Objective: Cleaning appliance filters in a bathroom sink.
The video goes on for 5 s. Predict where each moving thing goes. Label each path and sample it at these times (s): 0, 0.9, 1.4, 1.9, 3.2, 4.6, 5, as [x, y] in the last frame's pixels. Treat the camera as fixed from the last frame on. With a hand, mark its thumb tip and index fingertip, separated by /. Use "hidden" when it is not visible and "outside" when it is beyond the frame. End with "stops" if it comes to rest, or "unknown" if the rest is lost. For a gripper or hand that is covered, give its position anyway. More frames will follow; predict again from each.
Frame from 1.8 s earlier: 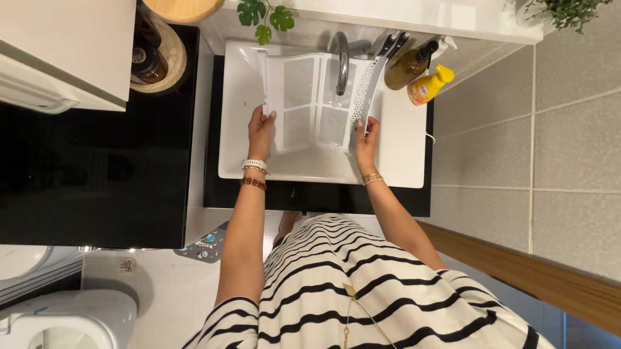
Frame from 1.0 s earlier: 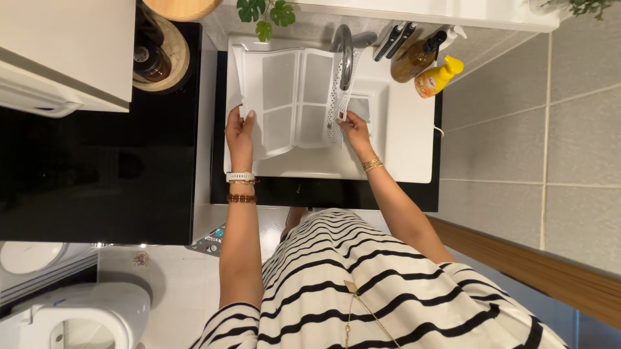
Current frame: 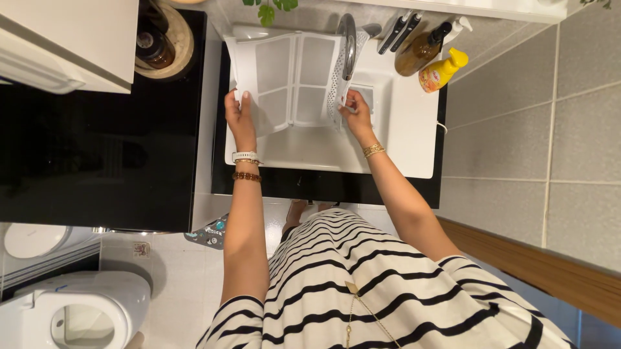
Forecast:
white hinged mesh lint filter: [294, 83] [324, 108] [345, 110] [354, 108] [327, 123] [343, 118] [350, 115]
left hand: [246, 94]/[242, 89] [277, 110]/[276, 108] [312, 112]/[294, 106] [318, 107]/[304, 96] [289, 124]/[281, 111] [304, 113]/[303, 94] [319, 118]/[308, 89]
right hand: [339, 107]/[342, 93] [366, 121]/[365, 113] [380, 126]/[385, 119] [388, 130]/[393, 121] [370, 130]/[367, 126] [370, 138]/[388, 131] [374, 139]/[391, 130]

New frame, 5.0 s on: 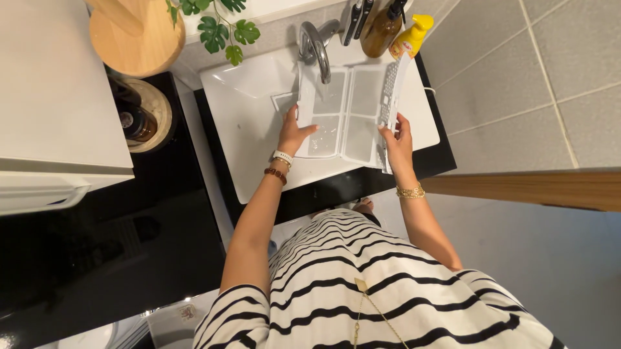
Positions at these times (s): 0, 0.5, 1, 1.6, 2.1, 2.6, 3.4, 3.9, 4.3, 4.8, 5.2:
white hinged mesh lint filter: [346, 113] [337, 95] [306, 92] [292, 92] [308, 83] [309, 82] [291, 99] [280, 116] [300, 130] [280, 126] [252, 135]
left hand: [318, 127]/[296, 104] [303, 111]/[287, 93] [270, 119]/[255, 99] [259, 125]/[244, 108] [270, 114]/[257, 95] [266, 112]/[255, 94] [251, 132]/[242, 118] [239, 135]/[225, 117] [243, 158]/[248, 137] [227, 145]/[225, 141] [206, 156]/[202, 151]
right hand: [381, 127]/[393, 113] [373, 119]/[387, 93] [352, 113]/[352, 84] [342, 109]/[339, 80] [356, 105]/[357, 75] [355, 106]/[358, 77] [338, 116]/[336, 90] [329, 110]/[325, 100] [352, 115]/[345, 101] [359, 99]/[327, 101] [298, 124]/[305, 94]

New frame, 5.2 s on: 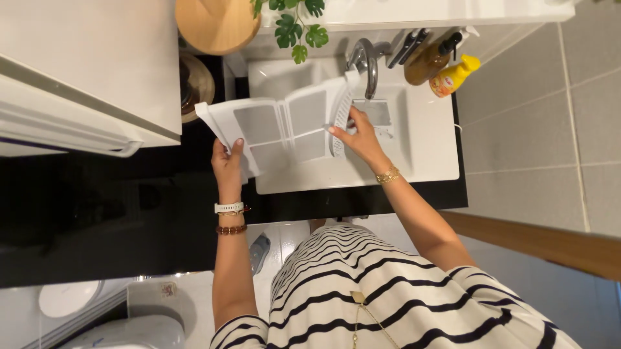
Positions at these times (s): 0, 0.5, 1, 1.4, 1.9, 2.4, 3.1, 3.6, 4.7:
white hinged mesh lint filter: [286, 131] [310, 141] [338, 141] [357, 135] [381, 138] [385, 130] [378, 113] [348, 114] [328, 132]
left hand: [240, 141]/[237, 135] [274, 149]/[272, 140] [300, 146]/[299, 139] [316, 130]/[317, 125] [344, 131]/[343, 124] [357, 117]/[337, 113] [334, 107]/[326, 109] [305, 110]/[304, 114] [286, 128]/[287, 131]
right hand: [331, 130]/[344, 104] [356, 104]/[346, 112] [376, 117]/[380, 118] [397, 117]/[397, 119] [422, 124]/[427, 127] [425, 120]/[439, 121] [420, 110]/[435, 98] [393, 108]/[391, 97] [365, 111]/[360, 102]

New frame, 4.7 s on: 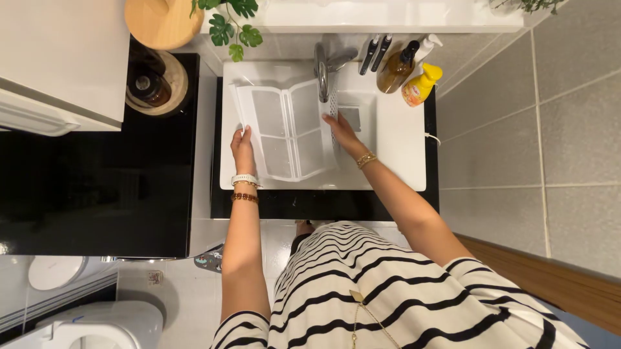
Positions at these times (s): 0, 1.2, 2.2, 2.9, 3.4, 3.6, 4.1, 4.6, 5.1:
white hinged mesh lint filter: [289, 134] [298, 149] [295, 136] [349, 136] [333, 140] [320, 142] [314, 150] [279, 122] [236, 119]
left hand: [247, 127]/[249, 131] [258, 152]/[252, 151] [257, 132]/[252, 126] [325, 132]/[314, 126] [295, 137]/[298, 130] [284, 140]/[290, 135] [254, 145]/[270, 138] [228, 139]/[231, 137] [206, 146]/[211, 147]
right hand: [324, 115]/[326, 106] [337, 110]/[327, 114] [333, 128]/[341, 124] [391, 141]/[405, 134] [381, 138]/[379, 134] [367, 136]/[361, 138] [368, 136]/[359, 153] [343, 149]/[342, 141] [279, 130]/[286, 104]

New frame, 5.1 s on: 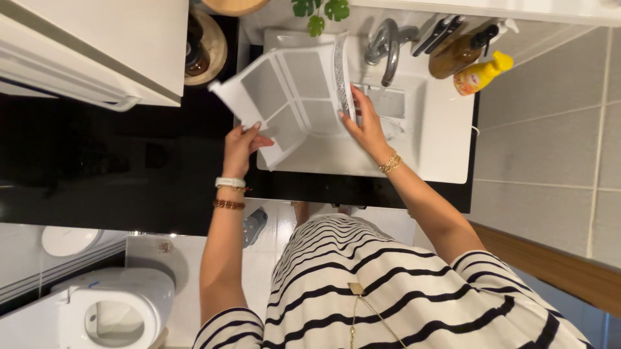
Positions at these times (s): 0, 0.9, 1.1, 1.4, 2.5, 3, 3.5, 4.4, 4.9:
white hinged mesh lint filter: [293, 99] [356, 130] [364, 105] [367, 98] [400, 109] [410, 116] [477, 120] [446, 176] [220, 301]
left hand: [258, 125]/[259, 126] [309, 126]/[306, 122] [317, 108]/[315, 102] [321, 94]/[318, 89] [359, 109]/[343, 106] [353, 119]/[353, 116] [373, 142]/[369, 143] [364, 203]/[351, 175] [219, 279]/[228, 247]
right hand: [341, 115]/[352, 87] [404, 145]/[410, 136] [409, 126]/[418, 112] [410, 116]/[418, 102] [434, 128]/[455, 108] [458, 132]/[470, 109] [490, 159]/[530, 119] [431, 210]/[488, 205] [289, 318]/[325, 270]

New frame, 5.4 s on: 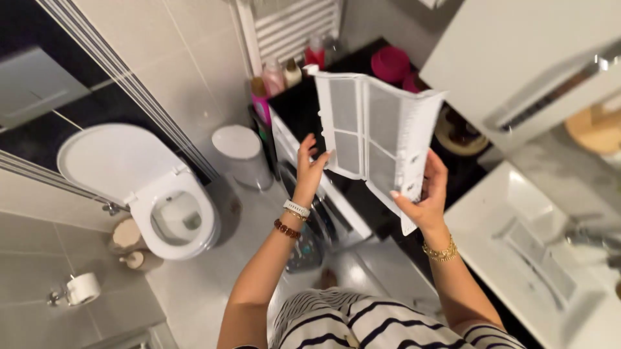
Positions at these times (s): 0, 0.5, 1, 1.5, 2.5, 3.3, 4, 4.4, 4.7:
white hinged mesh lint filter: [367, 134] outside outside outside outside outside hidden hidden hidden
left hand: [328, 149]/[310, 132] outside outside outside outside [317, 45]/[311, 24] [469, 293]/[471, 259] [482, 257]/[478, 237] [487, 238]/[479, 223]
right hand: [392, 193]/[427, 152] [334, 64]/[347, 30] outside outside outside [345, 61]/[333, 79] [496, 323]/[483, 323] [536, 316]/[539, 317] [547, 294]/[556, 298]

